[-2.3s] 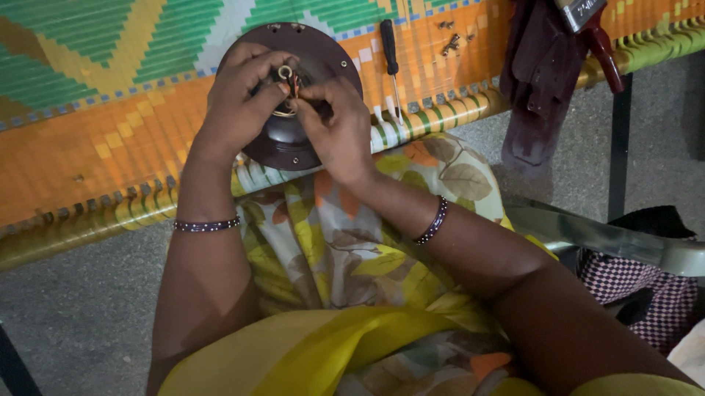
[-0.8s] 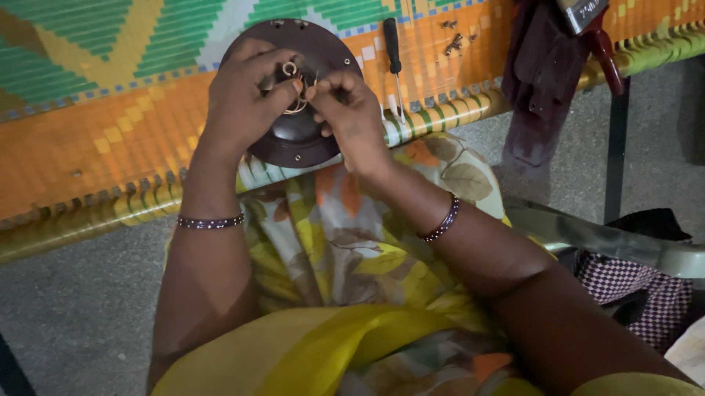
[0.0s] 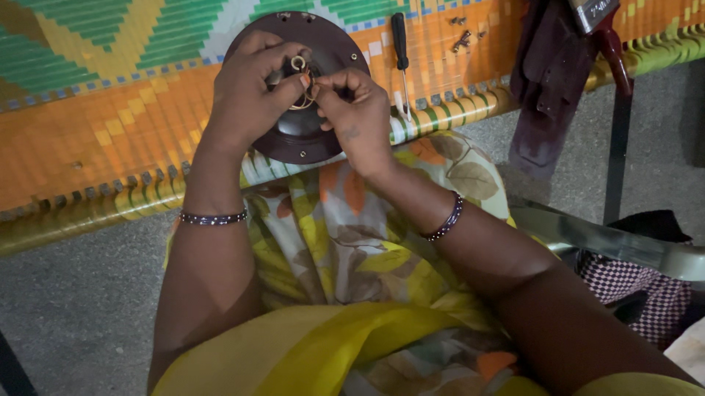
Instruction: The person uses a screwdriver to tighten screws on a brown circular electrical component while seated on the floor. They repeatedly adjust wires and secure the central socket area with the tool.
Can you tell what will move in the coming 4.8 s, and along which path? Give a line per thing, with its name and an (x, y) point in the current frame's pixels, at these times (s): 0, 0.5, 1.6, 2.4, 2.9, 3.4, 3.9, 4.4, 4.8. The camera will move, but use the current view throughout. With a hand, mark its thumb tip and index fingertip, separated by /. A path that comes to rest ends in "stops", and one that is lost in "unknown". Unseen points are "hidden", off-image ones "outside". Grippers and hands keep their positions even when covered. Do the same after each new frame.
left hand: (303, 82)/(301, 52) (303, 82)/(301, 52) (302, 85)/(299, 53) (298, 83)/(295, 50) (298, 87)/(297, 53) (298, 87)/(298, 55) (309, 103)/(300, 57) (281, 98)/(296, 52) (279, 101)/(297, 52)

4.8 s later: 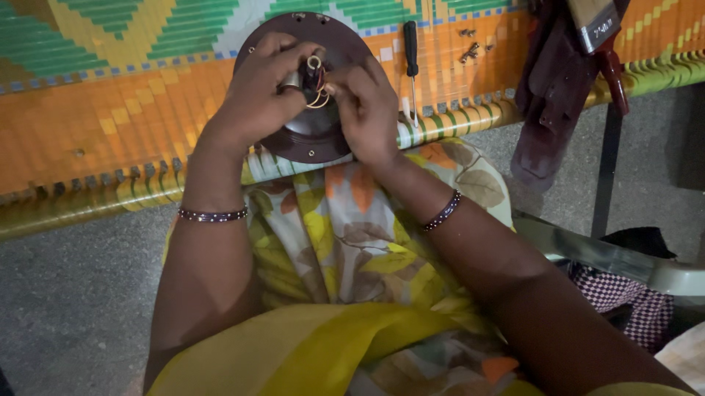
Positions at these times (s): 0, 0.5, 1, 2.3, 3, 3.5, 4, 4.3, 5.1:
left hand: (295, 99)/(315, 53) (322, 97)/(316, 51) (319, 94)/(317, 53) (318, 95)/(316, 56) stops
right hand: (336, 87)/(332, 81) (332, 84)/(337, 83) (335, 80)/(342, 65) (336, 93)/(331, 78) (343, 96)/(333, 83) (343, 106)/(331, 85) (338, 112)/(328, 83) (337, 114)/(328, 82) (336, 118)/(333, 90)

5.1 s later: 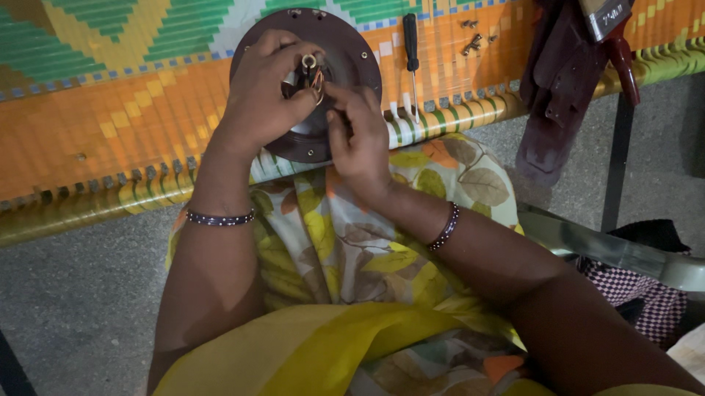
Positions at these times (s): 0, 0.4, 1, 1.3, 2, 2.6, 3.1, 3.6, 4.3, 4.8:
left hand: (312, 93)/(314, 56) (314, 90)/(315, 54) (312, 91)/(317, 55) (315, 89)/(319, 55) (313, 85)/(292, 51) (310, 98)/(306, 86) stops
right hand: (334, 114)/(331, 86) (337, 83)/(335, 64) (336, 81)/(335, 65) (336, 71)/(332, 63) (334, 74)/(335, 67) (335, 79)/(335, 58) (335, 80)/(335, 56) (332, 82)/(330, 59) stops

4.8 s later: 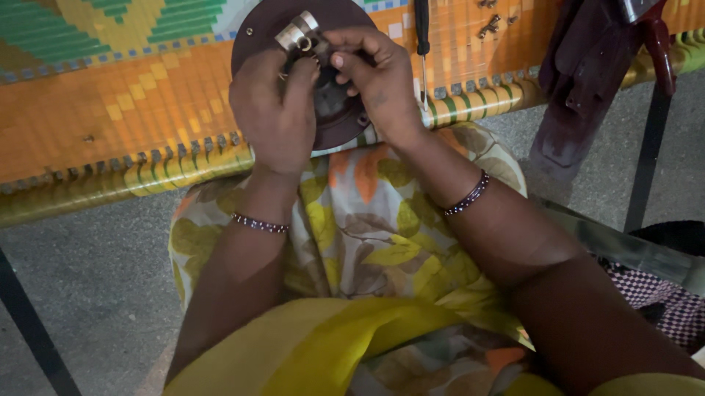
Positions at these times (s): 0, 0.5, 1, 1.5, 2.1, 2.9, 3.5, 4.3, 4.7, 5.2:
wire bundle with silver capacitor: (303, 49) (300, 49) (304, 48) (303, 45) (304, 38) (304, 40) (303, 44) (302, 38) stops
left hand: (315, 73)/(310, 62) (302, 81)/(302, 65) (305, 73)/(303, 60) (305, 68)/(301, 61) (301, 62)/(300, 50) (312, 71)/(293, 63) (287, 67)/(295, 70) (296, 56)/(302, 52) (295, 54)/(302, 53) (303, 52)/(299, 50)

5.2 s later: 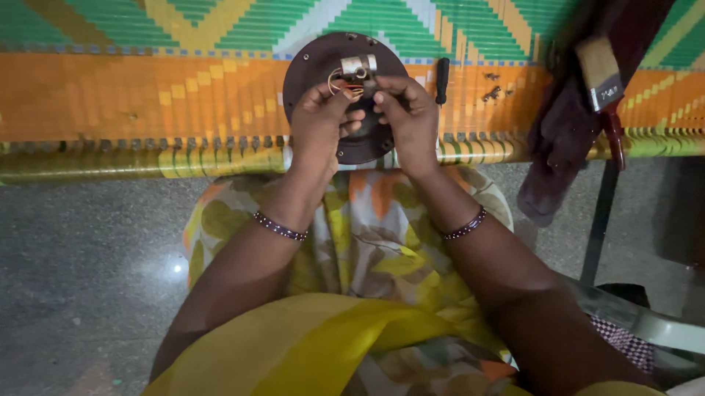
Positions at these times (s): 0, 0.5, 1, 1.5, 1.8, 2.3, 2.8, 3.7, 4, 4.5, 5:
black-handled screwdriver: (441, 99) (441, 99) (436, 97) (454, 81) (461, 80) (437, 96) (398, 66) stops
left hand: (350, 92)/(347, 90) (349, 89)/(342, 89) (349, 92)/(341, 89) (352, 88)/(344, 86) (355, 88)/(346, 86) (352, 86)/(343, 86) (352, 90)/(343, 89) (361, 96)/(348, 95) (339, 93)/(328, 84) (351, 101)/(357, 85) (354, 110)/(362, 85)
right hand: (381, 96)/(379, 82) (387, 92)/(382, 81) (432, 83)/(447, 67) (455, 81)/(465, 64) (467, 102)/(474, 81) (430, 115)/(428, 97) (382, 81)/(392, 63) (381, 79)/(391, 59) stops

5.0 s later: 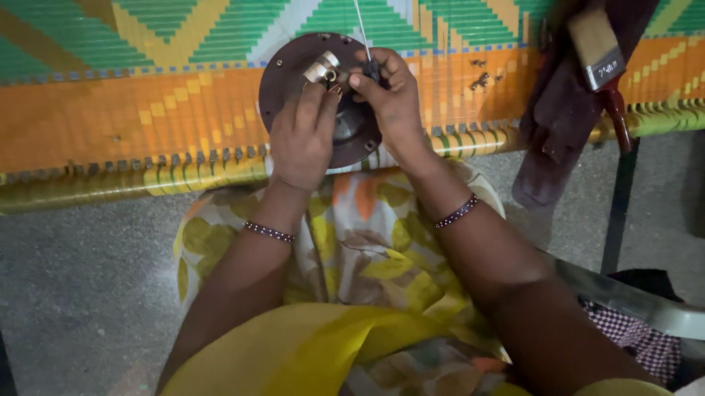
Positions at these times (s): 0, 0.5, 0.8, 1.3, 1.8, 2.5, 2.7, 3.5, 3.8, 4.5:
black-handled screwdriver: (369, 62) (371, 60) (372, 62) (372, 61) (379, 61) (399, 119) (392, 115) (386, 113) stops
left hand: (328, 112)/(332, 87) (328, 105)/(330, 87) (333, 103)/(332, 91) (335, 102)/(333, 91) (330, 103)/(333, 84) (328, 102)/(331, 85) (329, 98)/(328, 83) stops
right hand: (353, 79)/(361, 55) (354, 81)/(362, 57) (355, 80)/(362, 57) (356, 79)/(363, 58) (363, 79)/(370, 59) (402, 135)/(400, 112) (398, 132)/(391, 108) (401, 129)/(386, 107) (405, 133)/(386, 105) (384, 136)/(387, 111)

